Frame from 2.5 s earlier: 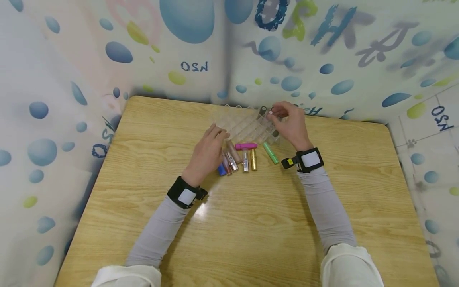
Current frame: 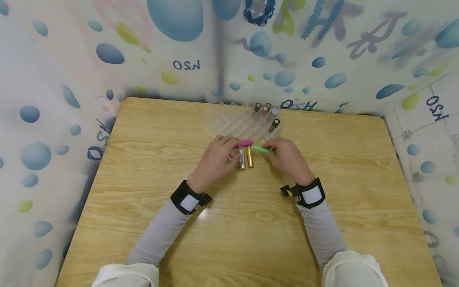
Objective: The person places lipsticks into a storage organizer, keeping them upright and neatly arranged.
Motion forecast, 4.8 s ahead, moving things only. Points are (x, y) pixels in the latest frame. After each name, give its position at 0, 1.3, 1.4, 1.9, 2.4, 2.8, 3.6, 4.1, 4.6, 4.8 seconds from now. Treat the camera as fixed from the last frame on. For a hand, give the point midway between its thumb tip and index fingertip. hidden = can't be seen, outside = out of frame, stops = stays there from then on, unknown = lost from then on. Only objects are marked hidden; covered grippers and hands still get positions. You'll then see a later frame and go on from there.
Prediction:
green lipstick: (263, 150) (255, 153) (255, 153) (254, 148) (252, 149) (250, 151) (257, 142) (263, 132) (265, 123) (267, 118)
left hand: (238, 149) (243, 155) (243, 155) (242, 152) (241, 155) (242, 156) (222, 137) (218, 136) stops
right hand: (260, 152) (253, 153) (252, 153) (257, 147) (257, 147) (252, 149) (259, 139) (265, 126) (267, 116) (268, 112)

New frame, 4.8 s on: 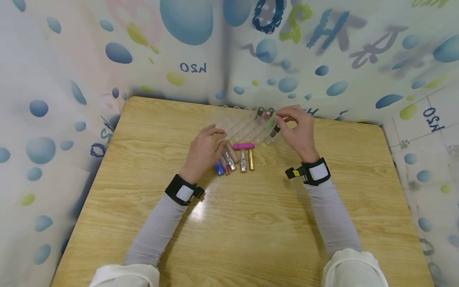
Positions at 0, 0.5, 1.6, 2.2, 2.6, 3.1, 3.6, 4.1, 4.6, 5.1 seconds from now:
right hand: (272, 116) (273, 113) (271, 117) (270, 120) (270, 120) (269, 123) (256, 139) (249, 147) (245, 156) (250, 159)

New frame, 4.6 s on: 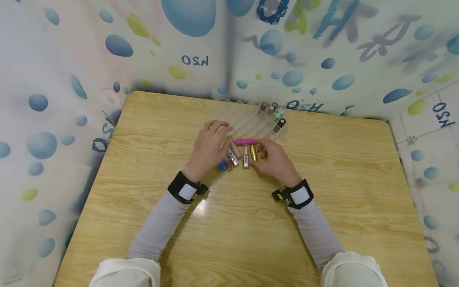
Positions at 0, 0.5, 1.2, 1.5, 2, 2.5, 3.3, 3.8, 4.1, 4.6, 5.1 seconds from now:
gold lipstick: (254, 154) (256, 153) (252, 150) (252, 150) (250, 150) (253, 149) (260, 138) (261, 124) (259, 119) (255, 109) (254, 102)
left hand: (227, 133) (231, 137) (243, 148) (244, 150) (245, 152) (242, 147) (222, 132) stops
right hand: (248, 152) (253, 155) (250, 153) (249, 153) (245, 153) (247, 150) (255, 134) (257, 120) (257, 114) (253, 104) (251, 97)

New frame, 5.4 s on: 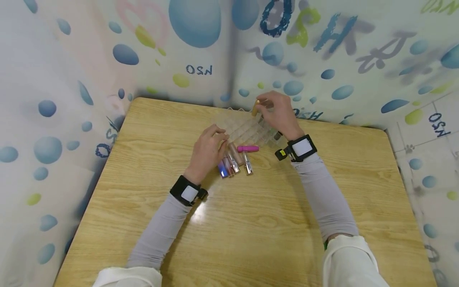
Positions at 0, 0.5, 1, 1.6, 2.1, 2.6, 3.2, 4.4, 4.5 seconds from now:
left hand: (223, 139) (223, 140) (224, 140) (223, 139) (224, 139) (224, 140) (227, 141) (236, 145) (237, 145)
right hand: (253, 103) (250, 105) (249, 111) (249, 113) (249, 112) (253, 113) (254, 134) (245, 165) (247, 165)

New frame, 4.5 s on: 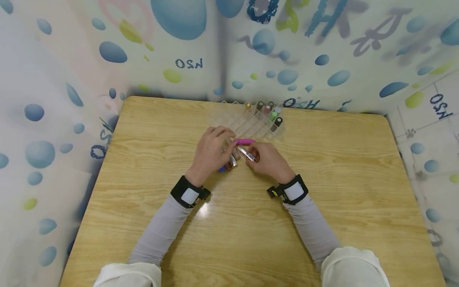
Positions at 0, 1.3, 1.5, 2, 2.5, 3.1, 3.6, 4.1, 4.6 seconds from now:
silver lipstick: (247, 154) (250, 147) (249, 148) (249, 148) (251, 145) (252, 146) (250, 146) (250, 146) (251, 139)
left hand: (231, 140) (241, 148) (242, 148) (241, 149) (242, 147) (243, 147) (244, 146) (244, 147) (239, 144)
right hand: (244, 159) (245, 148) (245, 147) (244, 147) (246, 144) (245, 144) (244, 145) (244, 146) (249, 140)

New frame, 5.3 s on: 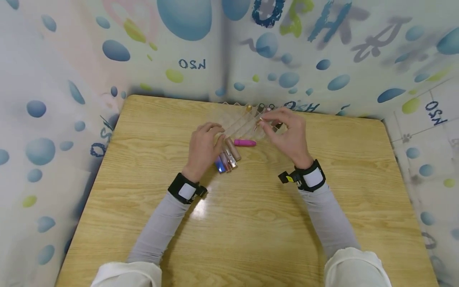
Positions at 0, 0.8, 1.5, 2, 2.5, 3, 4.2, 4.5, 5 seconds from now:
silver lipstick: (257, 126) (256, 110) (256, 106) (255, 109) stops
right hand: (258, 121) (255, 105) (255, 102) (253, 107) (251, 109) (252, 111) (250, 118) (249, 130) (245, 142)

